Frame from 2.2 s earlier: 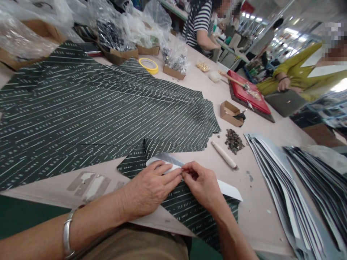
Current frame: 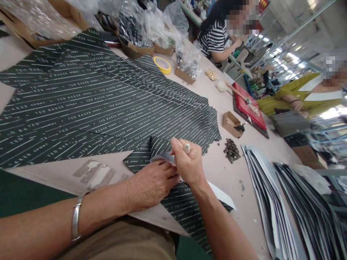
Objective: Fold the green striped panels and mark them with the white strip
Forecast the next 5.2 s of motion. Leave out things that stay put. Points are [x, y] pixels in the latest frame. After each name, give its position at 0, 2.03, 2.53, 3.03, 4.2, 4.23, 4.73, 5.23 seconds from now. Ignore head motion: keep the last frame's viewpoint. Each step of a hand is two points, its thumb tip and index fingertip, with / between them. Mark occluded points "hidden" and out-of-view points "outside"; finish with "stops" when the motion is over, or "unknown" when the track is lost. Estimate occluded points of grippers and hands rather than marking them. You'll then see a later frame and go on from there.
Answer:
green striped panel with white strip: [182, 199] [282, 161] [286, 200] [267, 195] stops
green striped panel with white strip: hidden hidden hidden [182, 102] [147, 89] [149, 89] [159, 96] [189, 195]
white hand tool with metal tip: [185, 152] [212, 166] stops
right hand: [175, 138]/[175, 157] outside [285, 190]/[294, 190] [231, 162]/[231, 163] [241, 182]/[233, 178] [240, 182]/[233, 178] [241, 186]/[235, 183] [265, 197]/[260, 194]

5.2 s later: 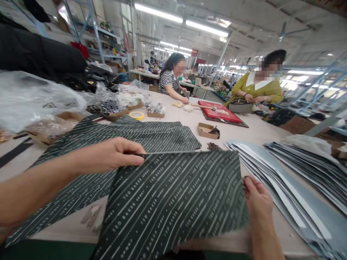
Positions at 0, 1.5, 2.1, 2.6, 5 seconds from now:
green striped panel with white strip: [173, 199] [160, 203] [162, 206] [169, 206] hidden
left hand: [144, 161]/[137, 165] [164, 187]/[165, 191] [167, 188]/[168, 189] [164, 195]/[164, 202] unknown
right hand: [245, 176]/[247, 177] [172, 186]/[169, 188] [173, 189]/[170, 189] [175, 198]/[172, 199] [229, 167]/[230, 167]

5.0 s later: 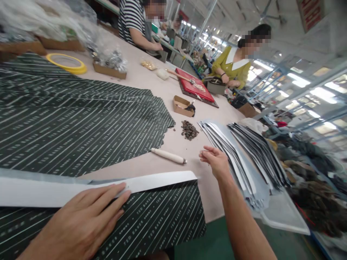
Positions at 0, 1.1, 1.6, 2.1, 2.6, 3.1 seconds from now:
green striped panel with white strip: hidden [103, 222] [106, 218] [105, 219] [105, 220] [96, 217]
white hand tool with metal tip: [169, 156] [169, 156] [169, 156] [172, 151] [154, 180] [151, 178]
right hand: [202, 150]/[202, 149] [129, 191]/[118, 193] [133, 186]/[123, 180] [167, 152]/[169, 149] [177, 153]/[172, 177] [157, 155]/[162, 179]

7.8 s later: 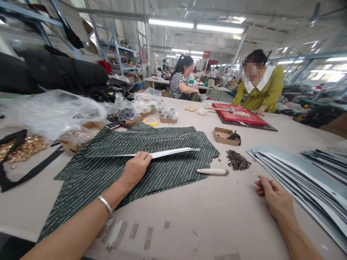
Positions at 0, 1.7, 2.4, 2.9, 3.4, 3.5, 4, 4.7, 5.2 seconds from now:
green striped panel with white strip: [144, 154] [158, 239] [192, 243] [200, 231] [202, 235] [201, 237] [196, 247] outside outside
green striped panel with white strip: [144, 141] [130, 162] [126, 164] stops
left hand: [147, 158]/[149, 160] [181, 179]/[174, 183] [191, 210]/[186, 209] [204, 205]/[201, 207] [202, 206]/[201, 210] [200, 205]/[201, 211] [197, 207]/[197, 210] [201, 229]/[199, 235] [202, 246]/[203, 248]
right hand: [258, 177]/[257, 180] [274, 176]/[274, 177] [202, 204]/[203, 205] [206, 203]/[206, 204] [205, 205]/[203, 206] [205, 205]/[202, 207] [206, 209]/[201, 207] [215, 235]/[210, 237] [220, 251]/[213, 252]

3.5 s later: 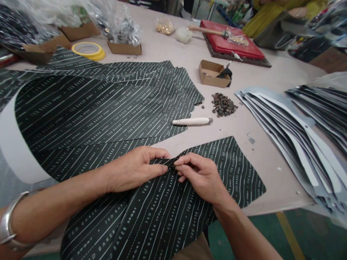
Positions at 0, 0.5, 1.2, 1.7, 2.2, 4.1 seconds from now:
green striped panel with white strip: [171, 202] [165, 213] [166, 243] outside outside hidden
left hand: [171, 169]/[174, 172] [169, 170]/[169, 172] [166, 209]/[166, 209] [164, 236]/[168, 230] [165, 229]/[168, 238] unknown
right hand: [179, 165]/[175, 168] [180, 169]/[174, 168] [187, 206]/[180, 210] [192, 225]/[183, 227] [186, 227]/[184, 237] [250, 134]/[243, 132]

